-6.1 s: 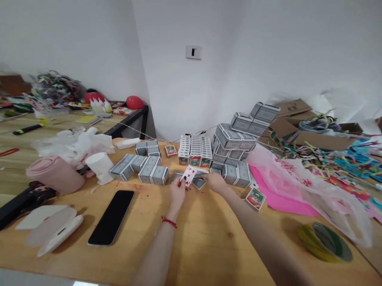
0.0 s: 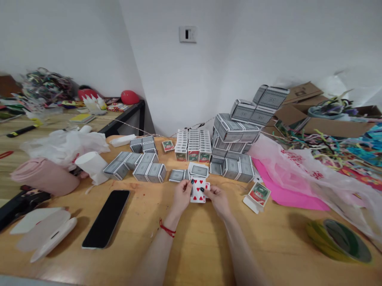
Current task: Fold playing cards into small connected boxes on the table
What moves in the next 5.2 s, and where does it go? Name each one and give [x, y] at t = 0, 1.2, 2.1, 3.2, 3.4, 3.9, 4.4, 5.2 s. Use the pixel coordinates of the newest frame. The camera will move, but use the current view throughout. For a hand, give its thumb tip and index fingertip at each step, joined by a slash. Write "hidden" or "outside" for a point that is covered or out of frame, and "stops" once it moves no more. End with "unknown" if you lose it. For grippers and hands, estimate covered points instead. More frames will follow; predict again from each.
seven of hearts playing card: [198, 190] [207, 183] [201, 186] [199, 185] [201, 184] [205, 183] stops
left hand: [194, 182]/[193, 189] [201, 187]/[201, 191] [197, 186]/[198, 185] [195, 185]/[195, 187] [195, 186]/[195, 187] [200, 190]/[202, 191] [200, 189]/[201, 190] [199, 188]/[200, 188]
right hand: [203, 189]/[204, 194] [211, 184]/[209, 186] [207, 186]/[205, 190] [206, 187]/[202, 186] [206, 188]/[202, 186] [208, 186]/[205, 185] [208, 187]/[205, 189] [209, 187]/[207, 192]

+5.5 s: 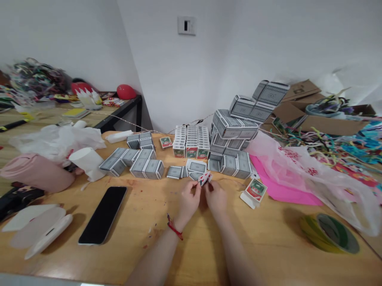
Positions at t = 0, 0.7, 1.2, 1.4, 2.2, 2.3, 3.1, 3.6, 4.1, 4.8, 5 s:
right hand: [207, 183]/[206, 184] [208, 182]/[206, 179] [208, 182]/[206, 178] [208, 182]/[207, 175] [208, 182]/[207, 180] [207, 182]/[206, 179] [208, 182]/[206, 177] [208, 181]/[206, 181] [209, 181]/[206, 180] [209, 180]/[206, 181] [209, 181]/[208, 184]

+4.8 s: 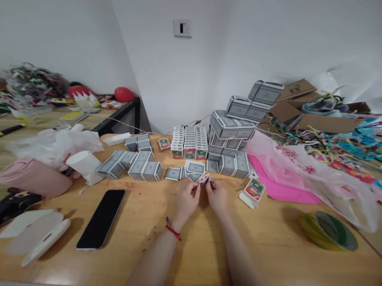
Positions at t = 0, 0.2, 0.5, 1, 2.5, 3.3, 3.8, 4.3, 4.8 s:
left hand: [198, 188]/[199, 189] [200, 189]/[201, 190] [198, 188]/[200, 189] [197, 187]/[198, 188] [199, 189]/[201, 190] [198, 189]/[200, 190] [198, 190]/[201, 192] [202, 191]/[204, 195] [199, 190]/[202, 191]

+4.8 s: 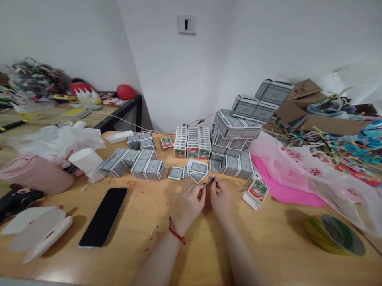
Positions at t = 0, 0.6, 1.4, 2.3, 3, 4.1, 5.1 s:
left hand: [203, 190]/[205, 191] [204, 190]/[206, 193] [198, 182]/[198, 184] [199, 185]/[194, 174] [198, 184]/[200, 182] [195, 184]/[198, 186] [195, 185]/[200, 183]
right hand: [214, 181]/[212, 178] [214, 181]/[212, 178] [211, 179]/[205, 181] [209, 183]/[207, 184] [210, 184]/[206, 184] [212, 190]/[204, 184] [214, 190]/[205, 182]

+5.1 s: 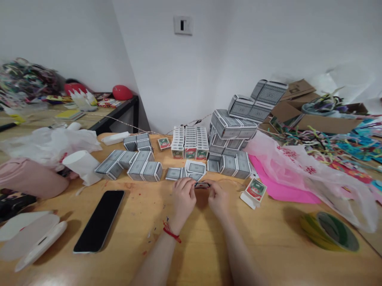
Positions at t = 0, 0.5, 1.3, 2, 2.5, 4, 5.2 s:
left hand: [192, 186]/[197, 184] [198, 186]/[200, 186] [197, 186]/[199, 186] [197, 186]/[197, 185] [196, 183]/[196, 182] [194, 183]/[193, 175] [192, 183]/[192, 174]
right hand: [212, 190]/[203, 183] [208, 185]/[205, 185] [212, 186]/[207, 183] [205, 186]/[203, 187] [209, 182]/[207, 183] [206, 182]/[206, 178] [204, 183]/[203, 177]

